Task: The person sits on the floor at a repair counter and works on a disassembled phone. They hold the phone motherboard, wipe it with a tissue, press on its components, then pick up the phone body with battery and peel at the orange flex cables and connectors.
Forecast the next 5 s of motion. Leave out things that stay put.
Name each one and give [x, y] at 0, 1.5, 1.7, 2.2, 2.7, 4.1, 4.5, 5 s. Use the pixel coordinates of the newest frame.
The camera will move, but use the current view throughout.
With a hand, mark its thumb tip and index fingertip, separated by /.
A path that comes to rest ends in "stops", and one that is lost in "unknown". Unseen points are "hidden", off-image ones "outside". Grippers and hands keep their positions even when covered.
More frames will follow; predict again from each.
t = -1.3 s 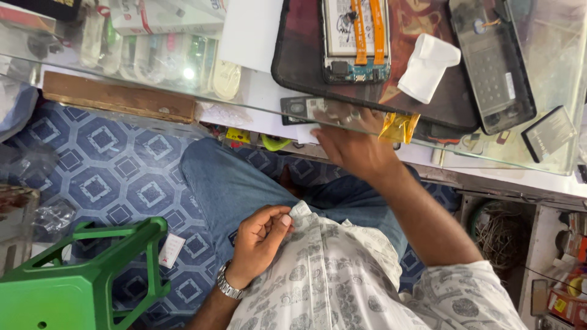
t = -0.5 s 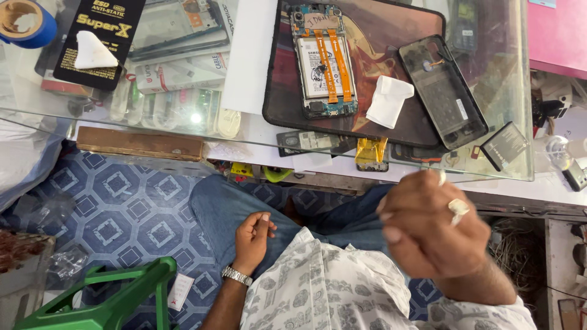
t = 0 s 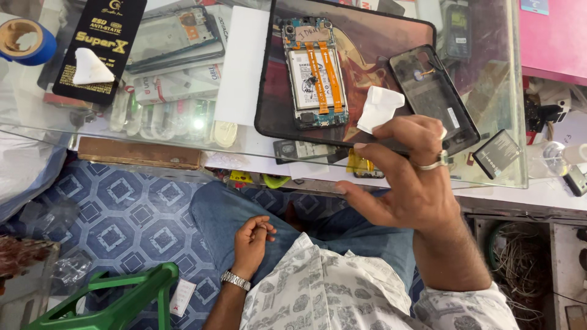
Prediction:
opened phone body with battery: [315, 73] [315, 73] [315, 73] [315, 73] [315, 73] [315, 73] [315, 73] [327, 96]
small blue circuit board: hidden hidden hidden hidden hidden [330, 279] [302, 273] [280, 275]
left hand: [268, 216]/[276, 207] [282, 214]/[283, 206] [288, 206]/[287, 199] [294, 203]/[290, 190] [286, 203]/[286, 196] [317, 296]/[312, 277] [293, 288]/[289, 273] [272, 290]/[267, 274]
right hand: [339, 183]/[362, 150] [502, 254]/[526, 249] outside outside outside [356, 270]/[353, 259] [308, 110]/[337, 99] [300, 101]/[331, 80]

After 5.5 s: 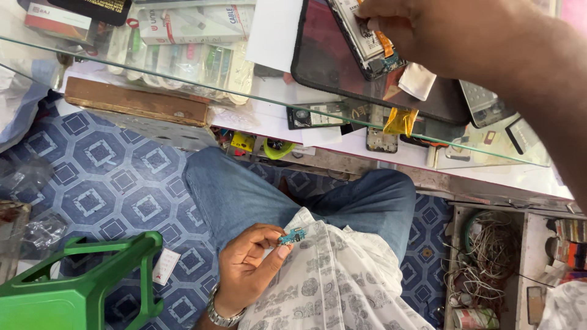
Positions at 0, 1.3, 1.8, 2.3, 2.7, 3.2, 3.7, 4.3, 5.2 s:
opened phone body with battery: [365, 32] [365, 24] [356, 11] [364, 14] [381, 18] [365, 231] [350, 226] [339, 226] [288, 231]
small blue circuit board: [293, 237] [295, 229] [291, 232] [287, 232] [295, 239] [326, 238] hidden hidden [360, 215]
orange flex cable with charging board: [387, 29] [387, 29] hidden hidden hidden [387, 227] [367, 222] [360, 227] [309, 231]
left hand: [282, 251]/[280, 234] [285, 242]/[283, 227] [281, 245]/[281, 232] [278, 246]/[277, 232] [284, 250]/[282, 237] [314, 231]/[321, 222] [337, 230]/[346, 215] [353, 221]/[362, 216] [296, 223]/[304, 213]

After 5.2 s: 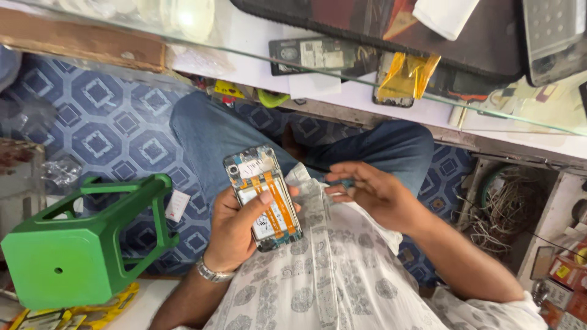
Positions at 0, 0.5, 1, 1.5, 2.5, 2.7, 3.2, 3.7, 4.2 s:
opened phone body with battery: [263, 198] [272, 203] [265, 188] [179, 239] [292, 172] [283, 177] [287, 185] [295, 211] [299, 223]
orange flex cable with charging board: [281, 204] [286, 210] [280, 196] [202, 246] hidden hidden [294, 190] [310, 218] [316, 226]
left hand: [265, 195]/[277, 182] [271, 202]/[283, 186] [266, 192]/[272, 172] [183, 242]/[185, 217] [269, 196]/[264, 178] [259, 198]/[257, 180] [269, 206]/[269, 187] [288, 230]/[293, 205] [311, 233]/[316, 228]
right hand: [354, 192]/[333, 170] [410, 39]/outside [365, 167]/[357, 158] [276, 121]/[271, 121] [298, 182]/[291, 175] [290, 200]/[277, 179] [290, 211]/[280, 188] [318, 234]/[304, 197] [333, 234]/[331, 202]

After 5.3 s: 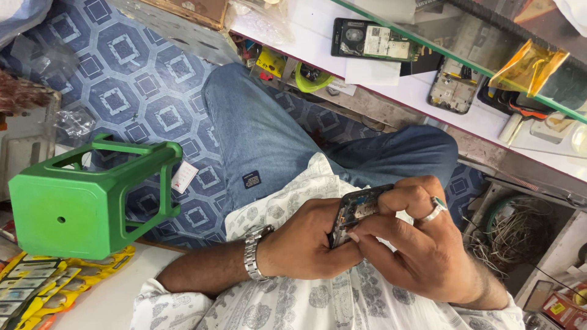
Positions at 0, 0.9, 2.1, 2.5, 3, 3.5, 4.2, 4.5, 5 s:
opened phone body with battery: [360, 213] [358, 166] [357, 175] [352, 179] [355, 188] [352, 188] [347, 187] [351, 187] [353, 188]
orange flex cable with charging board: hidden [370, 173] [371, 183] [366, 187] [369, 208] [361, 208] [360, 200] [366, 196] [368, 199]
left hand: [358, 246]/[364, 231] [349, 166]/[340, 128] [335, 162]/[339, 132] [357, 193]/[367, 170] [358, 199]/[367, 179] [357, 198]/[363, 179] [351, 200]/[362, 179] [360, 205]/[367, 181] [361, 207]/[369, 183]
right hand: [361, 235]/[364, 224] [353, 198]/[351, 178] [356, 208]/[347, 185] [354, 214]/[348, 194] [374, 187]/[379, 176] [366, 182]/[371, 170] [373, 189]/[386, 178] [375, 186]/[383, 174] [373, 184]/[382, 171]

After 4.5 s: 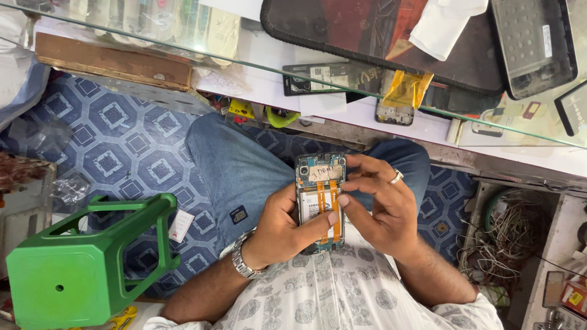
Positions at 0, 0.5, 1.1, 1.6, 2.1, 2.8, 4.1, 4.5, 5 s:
opened phone body with battery: [321, 204] [323, 204] [323, 205] [322, 204] [318, 202] [253, 201] [277, 204] [283, 199] [293, 194]
orange flex cable with charging board: [336, 209] [337, 212] [337, 213] [337, 219] hidden hidden [394, 192] [375, 252] [315, 223]
left hand: [332, 218]/[335, 196] [334, 220]/[337, 198] [333, 220]/[335, 200] [334, 220]/[337, 201] [330, 217]/[330, 198] [265, 214]/[260, 194] [293, 218]/[289, 196] [300, 211]/[294, 193] [307, 211]/[302, 192]
right hand: [342, 199]/[345, 187] [340, 197]/[344, 184] [340, 196]/[343, 185] [341, 198]/[351, 195] [341, 213]/[346, 207] [330, 166]/[313, 169] [364, 213]/[440, 170] [358, 216]/[361, 212] [344, 231]/[350, 231]

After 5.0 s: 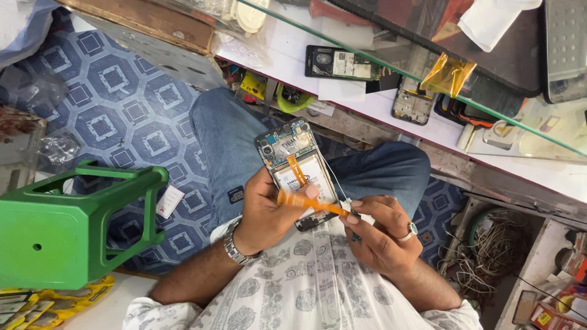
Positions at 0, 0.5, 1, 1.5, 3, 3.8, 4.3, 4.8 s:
opened phone body with battery: [298, 174] [298, 173] [301, 177] [309, 190] [297, 168] [319, 182] [330, 223] [327, 221]
orange flex cable with charging board: [316, 205] [322, 189] [339, 170] [360, 170] [318, 193] [334, 187] [336, 211] [333, 209]
left hand: [311, 193]/[307, 173] [310, 193]/[309, 170] [309, 197]/[311, 173] [318, 214]/[322, 183] [309, 189]/[304, 161] [273, 219]/[306, 185] [333, 223]/[331, 185] [332, 213]/[323, 184]
right hand: [344, 218]/[352, 217] [356, 221]/[353, 202] [353, 220]/[360, 202] [358, 224]/[369, 212] [353, 208]/[351, 193] [375, 175]/[370, 160] [353, 181]/[349, 168] [352, 187]/[353, 182]

